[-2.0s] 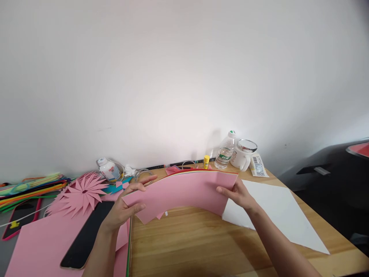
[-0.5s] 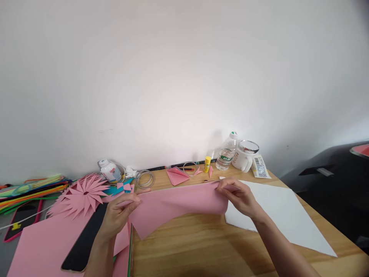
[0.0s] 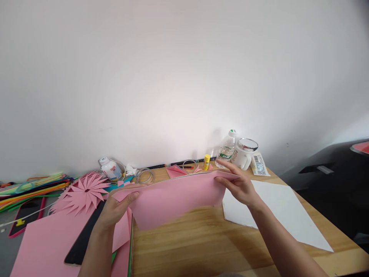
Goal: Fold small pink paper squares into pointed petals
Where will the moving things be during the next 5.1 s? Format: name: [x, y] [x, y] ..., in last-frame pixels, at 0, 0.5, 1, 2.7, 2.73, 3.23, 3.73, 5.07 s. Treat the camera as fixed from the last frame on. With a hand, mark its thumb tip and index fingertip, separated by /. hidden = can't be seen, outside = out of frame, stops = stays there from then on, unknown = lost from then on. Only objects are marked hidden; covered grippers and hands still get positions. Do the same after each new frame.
large pink paper sheet: [178, 196] [178, 197] [178, 200] [182, 209] [182, 210] [166, 225] [117, 232] [97, 239]
black smartphone with rose-gold edge: [88, 233] [88, 233] [88, 233] [88, 233] [88, 233] [97, 229] [93, 224] [100, 231]
small pink paper square: [157, 210] [157, 210] [157, 210] [157, 210] [157, 210] [157, 210] [157, 210] [165, 187]
left hand: [138, 193]/[142, 188] [135, 197]/[138, 191] [149, 209]/[149, 204] [149, 214]/[151, 208] [145, 213]/[147, 207] [108, 224]/[87, 213] [105, 218]/[81, 202] [165, 197]/[159, 184]
right hand: [218, 178]/[215, 164] [212, 198]/[206, 196] [210, 199]/[207, 200] [220, 207]/[218, 211] [219, 207]/[218, 211] [200, 210]/[201, 213] [151, 214]/[146, 215] [218, 203]/[215, 193]

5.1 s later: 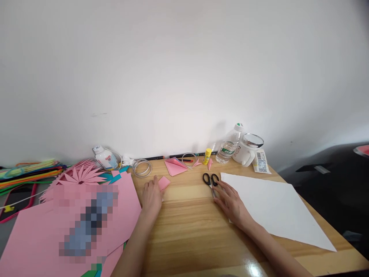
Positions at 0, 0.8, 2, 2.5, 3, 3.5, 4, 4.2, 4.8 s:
small pink paper square: [163, 183] hidden [164, 184] [181, 198] [182, 197] [184, 197] [184, 198] [184, 203] [182, 207]
right hand: [217, 199]/[214, 188] [157, 275]/[148, 272] [166, 257]/[165, 253] [184, 201]/[182, 196] [185, 195]/[184, 199] [195, 182]/[187, 185] [187, 192]/[186, 189] [185, 196]/[184, 189] [183, 201]/[181, 189]

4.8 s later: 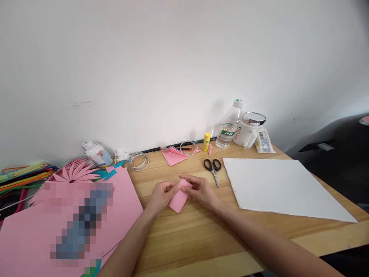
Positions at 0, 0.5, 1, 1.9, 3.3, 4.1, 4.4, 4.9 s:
small pink paper square: [180, 195] [179, 189] [180, 190] [179, 191] [181, 193] [180, 195] [180, 195] [176, 188]
left hand: [182, 187]/[183, 191] [179, 184]/[182, 180] [181, 188]/[179, 186] [180, 185]/[180, 185] [181, 187]/[182, 186] [179, 184]/[179, 191] [179, 184]/[178, 192] [176, 182]/[177, 186]
right hand: [182, 189]/[179, 177] [181, 187]/[183, 189] [182, 186]/[180, 184] [180, 191]/[180, 188] [183, 183]/[184, 188] [183, 184]/[186, 191] [182, 184]/[186, 192] [178, 195]/[180, 191]

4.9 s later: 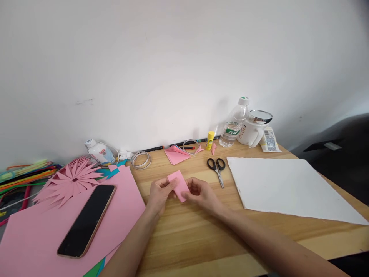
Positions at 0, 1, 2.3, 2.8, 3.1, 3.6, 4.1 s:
left hand: [180, 180]/[180, 185] [186, 189]/[184, 182] [184, 186]/[181, 184] [187, 188]/[185, 187] [186, 188]/[185, 187] [183, 185]/[180, 181] [185, 188]/[179, 184]
right hand: [182, 193]/[183, 189] [186, 185]/[186, 185] [185, 186]/[193, 189] [184, 193]/[188, 189] [183, 195]/[187, 187] [184, 192]/[187, 186] [183, 192]/[187, 185]

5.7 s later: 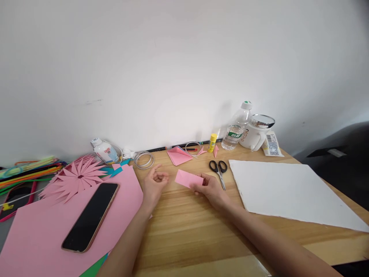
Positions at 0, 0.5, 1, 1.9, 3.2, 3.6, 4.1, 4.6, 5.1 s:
small pink paper square: [189, 180] [186, 184] [181, 181] [182, 180] [184, 185] [186, 177] [182, 179] stops
left hand: [170, 178]/[164, 166] [188, 186]/[186, 186] [183, 181]/[179, 181] [182, 180]/[181, 182] [179, 178]/[180, 183] [181, 177]/[180, 181] [184, 181]/[186, 178] [180, 178]/[181, 179] [184, 182]/[185, 179]
right hand: [189, 185]/[194, 184] [187, 191]/[188, 186] [188, 189]/[189, 183] [193, 176]/[190, 178] [189, 184]/[190, 180] [193, 178]/[193, 178] [187, 191]/[186, 184] [191, 184]/[186, 175] [193, 184]/[187, 182]

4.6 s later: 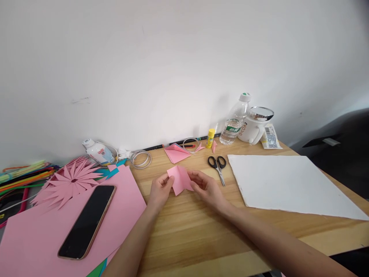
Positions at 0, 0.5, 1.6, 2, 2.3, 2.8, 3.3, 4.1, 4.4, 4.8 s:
small pink paper square: [180, 179] [181, 180] [183, 171] [181, 173] [181, 174] [185, 175] [188, 180] stops
left hand: [178, 178]/[179, 178] [182, 182]/[183, 178] [188, 191]/[185, 174] [186, 185]/[185, 177] [187, 185]/[183, 179] [185, 183]/[185, 176] [189, 187]/[186, 179] stops
right hand: [189, 183]/[184, 174] [192, 183]/[186, 181] [188, 185]/[189, 185] [188, 188]/[189, 188] [187, 189]/[191, 186] [189, 191]/[193, 169] [186, 194]/[186, 186] [186, 195]/[185, 186] [185, 194]/[187, 190] [186, 194]/[187, 188]

